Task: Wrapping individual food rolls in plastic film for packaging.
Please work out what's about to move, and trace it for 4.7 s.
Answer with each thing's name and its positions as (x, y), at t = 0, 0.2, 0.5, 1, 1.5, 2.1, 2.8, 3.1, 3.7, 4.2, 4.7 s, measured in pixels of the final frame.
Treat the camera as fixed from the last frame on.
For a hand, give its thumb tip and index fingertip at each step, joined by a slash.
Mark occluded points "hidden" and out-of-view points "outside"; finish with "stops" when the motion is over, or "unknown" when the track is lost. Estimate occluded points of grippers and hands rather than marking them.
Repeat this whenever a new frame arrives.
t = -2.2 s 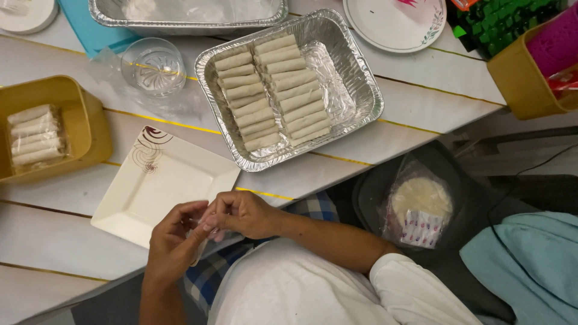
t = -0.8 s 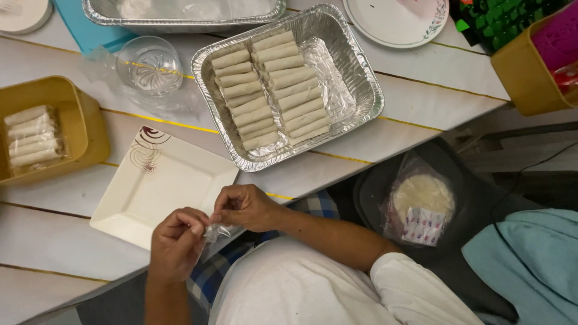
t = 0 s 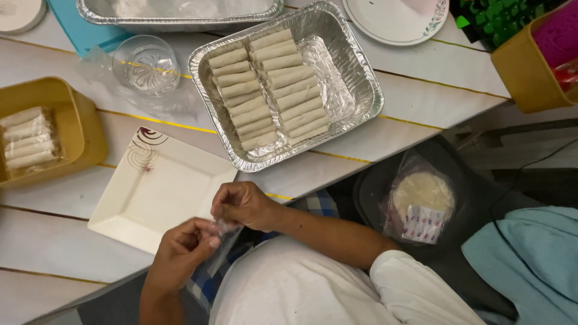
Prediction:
clear plastic bag: (220, 244) (209, 245) (197, 263) (198, 278) (203, 286) (204, 294) (197, 289) (194, 277) (205, 279) (205, 264) (207, 264)
left hand: (218, 238)/(220, 235) (207, 260)/(199, 264) (168, 263)/(170, 266) (195, 255)/(187, 267) (192, 256)/(183, 265) (207, 269)/(194, 280) (209, 264)/(200, 272) (210, 269)/(205, 269) (197, 266)/(176, 272) (193, 246)/(195, 251) (190, 246)/(191, 252)
right hand: (214, 210)/(221, 212) (217, 215)/(219, 221) (214, 237)/(220, 242) (219, 267)/(225, 273) (218, 285)/(204, 282) (218, 301)/(235, 280) (223, 306)/(214, 288) (217, 294)/(217, 277) (205, 261)/(217, 265) (208, 248)/(208, 250) (213, 248)/(208, 244)

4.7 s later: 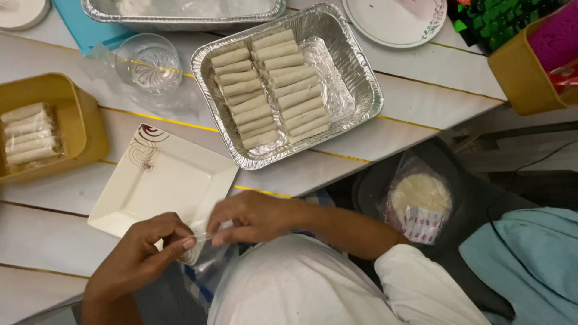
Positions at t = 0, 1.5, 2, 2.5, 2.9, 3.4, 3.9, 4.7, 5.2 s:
clear plastic bag: (209, 259) (185, 228) (184, 252) (182, 259) (161, 252) (157, 259) (149, 285) (144, 284) (147, 228)
uncooked spring roll: hidden (213, 124) (185, 185) (188, 195) (177, 185) (177, 175) (178, 181) stops
left hand: (192, 242)/(193, 248) (161, 221)/(174, 218) (169, 233)/(181, 226) (171, 226)/(181, 220) (117, 231)/(123, 228) (112, 248)/(119, 247) (132, 245)/(139, 241) (153, 232)/(145, 227) (176, 248)/(142, 242)
right hand: (216, 244)/(210, 239) (211, 144)/(211, 133) (183, 198)/(177, 178) (187, 205)/(182, 190) (181, 200)/(177, 181) (181, 189)/(180, 169) (156, 237)/(171, 250) (152, 260)/(156, 255) (163, 225)/(151, 226)

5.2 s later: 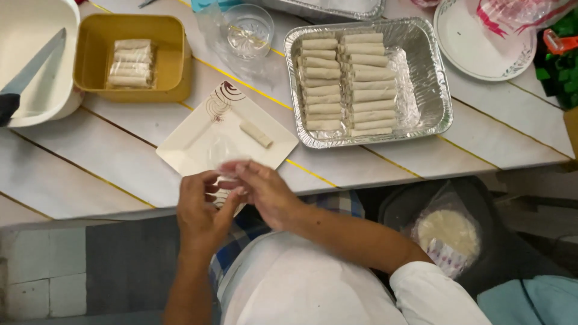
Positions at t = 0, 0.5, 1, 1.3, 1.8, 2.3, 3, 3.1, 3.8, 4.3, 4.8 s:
clear plastic bag: (223, 165) (225, 164) (224, 172) (230, 169) (237, 173) (237, 177) (242, 182) (242, 184) (242, 191) stops
left hand: (241, 191)/(216, 176) (231, 197)/(226, 200) (236, 212)/(233, 213) (229, 197)/(224, 208) (233, 198)/(233, 207) (237, 202)/(226, 210) (240, 194)/(233, 203) (233, 195)/(230, 201) (245, 202)/(238, 217) (244, 205)/(242, 205) (230, 203)/(231, 194)
right hand: (237, 167)/(225, 166) (238, 199)/(233, 188) (241, 193)/(246, 194) (247, 190)/(256, 192) (249, 189)/(264, 198) (245, 184)/(257, 180) (246, 195)/(255, 203) (247, 199)/(261, 205) (251, 204)/(272, 211) (260, 196)/(255, 194) (258, 198)/(274, 211)

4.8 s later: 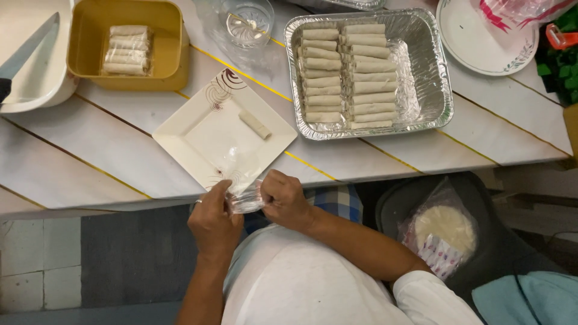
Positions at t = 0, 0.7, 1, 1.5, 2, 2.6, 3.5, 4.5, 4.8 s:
clear plastic bag: (241, 182) (238, 190) (236, 192) (236, 191) (238, 190) (236, 194) (241, 191) (241, 189) (238, 186)
left hand: (227, 194)/(229, 184) (240, 194)/(229, 209) (232, 195)/(227, 214) (231, 195)/(223, 219) (232, 198)/(227, 218) (232, 198)/(221, 219) (233, 192)/(228, 215) (238, 198)/(234, 201) (235, 203)/(229, 206)
right hand: (256, 189)/(272, 202) (249, 192)/(264, 199) (242, 195)/(241, 181) (239, 198)/(249, 191) (245, 196)/(244, 183) (247, 203)/(262, 199) (250, 198)/(270, 202) (253, 187)/(262, 186) (248, 188)/(256, 184)

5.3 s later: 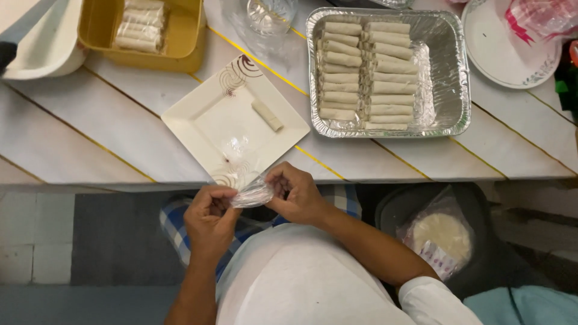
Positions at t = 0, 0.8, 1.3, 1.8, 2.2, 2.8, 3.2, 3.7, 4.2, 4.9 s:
clear plastic bag: (246, 179) (216, 159) (205, 147) (206, 148) (222, 155) (235, 162) (228, 177) (222, 192) (225, 195) (227, 196)
uncooked spring roll: (267, 116) (261, 118) (256, 125) (247, 162) (243, 161) (239, 163) (230, 174) (222, 181) (219, 185) (221, 188)
left hand: (242, 197)/(235, 196) (208, 175)/(199, 173) (205, 164)/(195, 164) (204, 158)/(195, 160) (223, 168)/(216, 167) (233, 180)/(228, 174) (221, 188)/(219, 185) (216, 211)/(215, 208) (232, 221)/(228, 218) (239, 223)/(233, 221)
right hand: (258, 196)/(267, 183) (261, 140)/(258, 119) (263, 134)/(257, 118) (252, 173)/(255, 154) (247, 169)/(251, 149) (246, 170)/(244, 149) (241, 192)/(241, 171) (234, 200)/(231, 183) (221, 210)/(233, 192) (233, 198)/(230, 191)

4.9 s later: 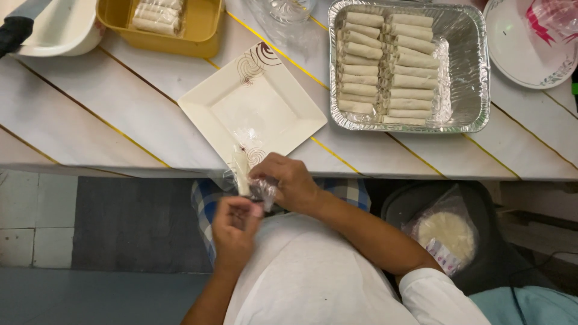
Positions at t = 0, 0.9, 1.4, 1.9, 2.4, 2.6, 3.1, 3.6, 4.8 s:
clear plastic bag: (247, 181) (252, 178) (244, 174) (240, 176) (240, 187) (241, 189) (243, 192) (243, 197) (241, 175)
uncooked spring roll: (242, 172) (245, 172) (243, 172) (238, 177) (241, 188) (244, 190) (237, 192) (242, 198) (230, 171)
left hand: (258, 209)/(251, 206) (216, 180)/(215, 183) (226, 183)/(220, 179) (221, 188)/(224, 195) (219, 193)/(222, 196) (221, 193)/(221, 197) (220, 191)/(220, 198) (229, 206)/(221, 202) (204, 184)/(206, 192)
right hand: (253, 183)/(251, 176) (279, 179)/(289, 180) (270, 184)/(263, 156) (260, 188)/(259, 189) (259, 192)/(258, 197) (262, 193)/(260, 200) (265, 193)/(263, 202) (256, 218)/(262, 207) (254, 183)/(246, 186)

